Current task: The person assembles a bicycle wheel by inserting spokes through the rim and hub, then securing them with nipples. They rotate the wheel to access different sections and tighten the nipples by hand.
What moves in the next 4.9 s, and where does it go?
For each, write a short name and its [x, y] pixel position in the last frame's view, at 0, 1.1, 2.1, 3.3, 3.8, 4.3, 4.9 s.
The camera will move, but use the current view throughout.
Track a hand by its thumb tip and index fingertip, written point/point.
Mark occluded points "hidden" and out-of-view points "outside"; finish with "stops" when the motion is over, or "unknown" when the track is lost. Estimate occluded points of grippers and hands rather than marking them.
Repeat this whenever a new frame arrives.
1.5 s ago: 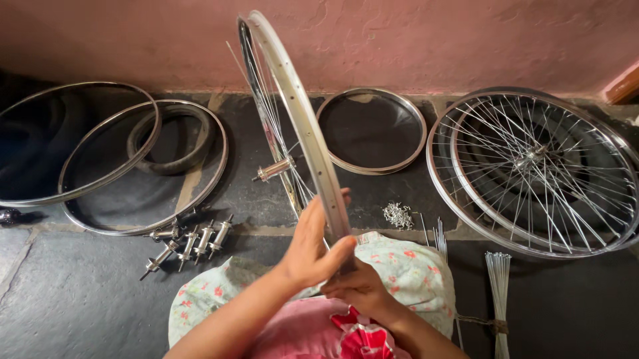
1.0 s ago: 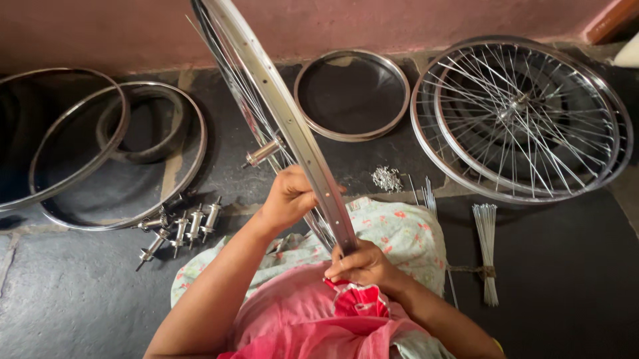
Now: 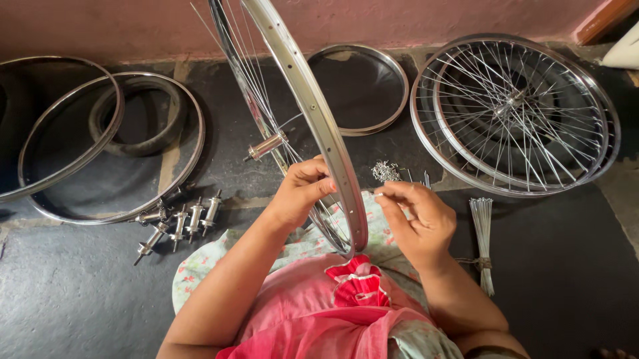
partly spoked bicycle wheel: [286, 130] [284, 128] [286, 130] [285, 129] [286, 127] [285, 126] [276, 115]
left hand: [337, 185]/[340, 181] [339, 183]/[342, 177] [338, 183]/[350, 185] [335, 184]/[345, 188] [332, 184]/[343, 188] [331, 185]/[341, 186] [295, 163]/[305, 153]
right hand: [382, 200]/[386, 187] [351, 183]/[355, 178] [363, 208]/[367, 185] [362, 227]/[371, 207] [358, 238]/[373, 210] [347, 239]/[370, 209] [315, 231]/[333, 193]

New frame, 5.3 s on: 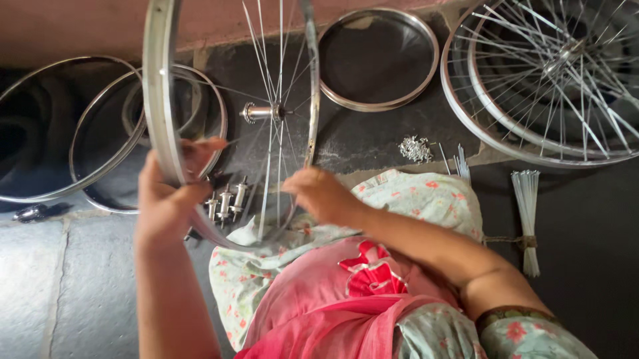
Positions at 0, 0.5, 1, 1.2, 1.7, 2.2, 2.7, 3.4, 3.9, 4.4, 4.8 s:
partly spoked bicycle wheel: [238, 110] [245, 105] [260, 106] [264, 101] [252, 109] [247, 109] [268, 107] [267, 102] [257, 110] [259, 119] [258, 99]
left hand: [207, 187]/[195, 148] [207, 186]/[199, 148] [230, 201]/[228, 164] [234, 201]/[234, 163] [223, 193]/[214, 153] [225, 196]/[214, 163] [248, 206]/[244, 177] [257, 217]/[240, 190] [235, 173]/[233, 140] [261, 231]/[251, 187] [274, 201]/[267, 158]
right hand: [298, 200]/[286, 185] [281, 101]/[285, 100] [268, 77]/[264, 44] [277, 63]/[276, 28] [287, 84]/[282, 79] [255, 133]/[217, 117] [259, 99]/[268, 92] [263, 104]/[261, 96] [261, 130]/[254, 121] [414, 133]/[410, 128] [403, 150]/[402, 146]

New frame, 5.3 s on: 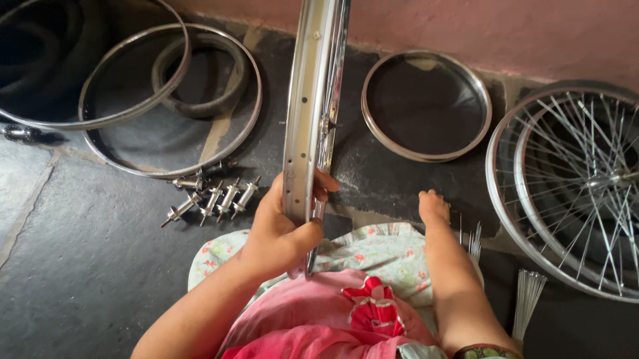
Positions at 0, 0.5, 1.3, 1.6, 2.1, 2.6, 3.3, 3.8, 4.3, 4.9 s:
partly spoked bicycle wheel: [315, 125] [312, 126] [357, 148] [350, 151] [349, 157] [362, 164] [358, 169] [356, 169] [356, 170] [349, 167]
left hand: [313, 228]/[328, 188] [322, 213]/[334, 174] [375, 225]/[392, 216] [381, 215]/[388, 211] [386, 215]/[389, 218] [396, 206]/[401, 199] [389, 196]/[396, 188] [389, 197]/[398, 187] [386, 206]/[400, 189] [376, 205]/[393, 191]
right hand: [423, 196]/[422, 196] [426, 187]/[426, 187] [359, 316]/[358, 308] [362, 321]/[360, 313] [359, 319]/[358, 310] [461, 260]/[461, 255] [410, 224]/[413, 218] [409, 221]/[415, 220] [407, 233]/[408, 228] [403, 239]/[400, 226]

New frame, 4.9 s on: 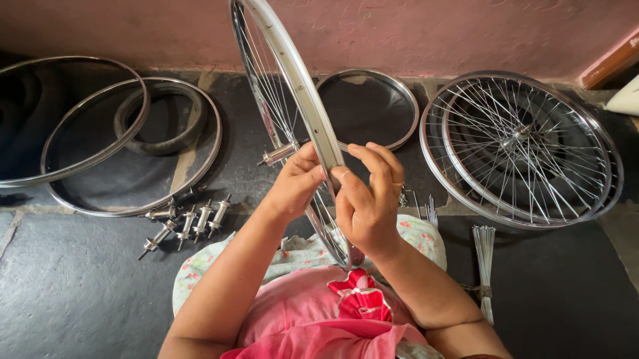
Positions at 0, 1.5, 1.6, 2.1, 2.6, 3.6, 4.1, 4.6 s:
partly spoked bicycle wheel: [295, 138] [294, 139] [294, 139] [291, 137] [292, 140] [260, 132] [250, 121] [279, 125]
left hand: [325, 169]/[337, 157] [322, 173]/[332, 170] [325, 169]/[336, 171] [322, 169]/[327, 154] [325, 172]/[343, 154] [248, 135]/[228, 88] [168, 97]/[168, 44] [254, 105]/[231, 23]
right hand: [346, 181]/[338, 166] [349, 254]/[365, 234] [349, 253]/[364, 234] [349, 251]/[364, 234] [350, 253]/[364, 236] [283, 278]/[274, 237] [314, 202]/[306, 180] [286, 151]/[289, 115]

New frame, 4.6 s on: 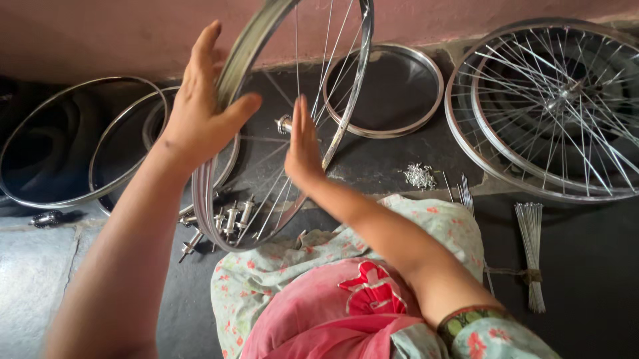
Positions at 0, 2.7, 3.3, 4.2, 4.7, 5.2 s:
partly spoked bicycle wheel: [285, 120] [260, 112] [299, 161] [309, 160] [313, 161] [308, 140]
left hand: [252, 105]/[213, 24] [222, 24]/[196, 16] [304, 224]/[309, 209] [236, 203]/[213, 208] [233, 202]/[240, 208] [216, 203]/[232, 201]
right hand: [300, 144]/[296, 107] [407, 192]/[405, 180] [411, 181]/[410, 172] [395, 176]/[402, 170] [404, 164]/[409, 172] [424, 151]/[417, 159]

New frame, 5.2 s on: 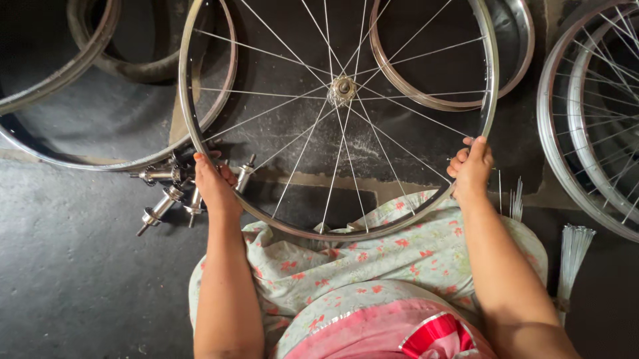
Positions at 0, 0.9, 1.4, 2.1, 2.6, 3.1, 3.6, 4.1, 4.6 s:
silver wheel hub: [161, 208] [161, 208] [161, 208] [112, 233] [106, 232] stops
silver wheel hub: [196, 202] [196, 202] [196, 202] [138, 234] [142, 231] stops
silver wheel hub: [244, 177] [242, 180] [232, 171] [185, 202] [187, 203] stops
black wheel hub: [187, 160] [187, 160] [187, 160] [187, 160] [185, 145] [174, 157] [163, 168] stops
left hand: [197, 157]/[218, 156] [218, 158]/[228, 160] [250, 175]/[232, 155] [196, 190]/[170, 174] [210, 145]/[195, 135] [194, 149]/[177, 131] [228, 149]/[222, 149] [205, 154]/[220, 151] [213, 152]/[227, 152]
right hand: [482, 137]/[467, 143] [462, 137]/[456, 141] [460, 135]/[455, 140] [457, 135]/[451, 139] [460, 135]/[455, 141] [457, 135]/[452, 141] [451, 133]/[453, 135] [473, 127]/[474, 118] [457, 134]/[467, 124]

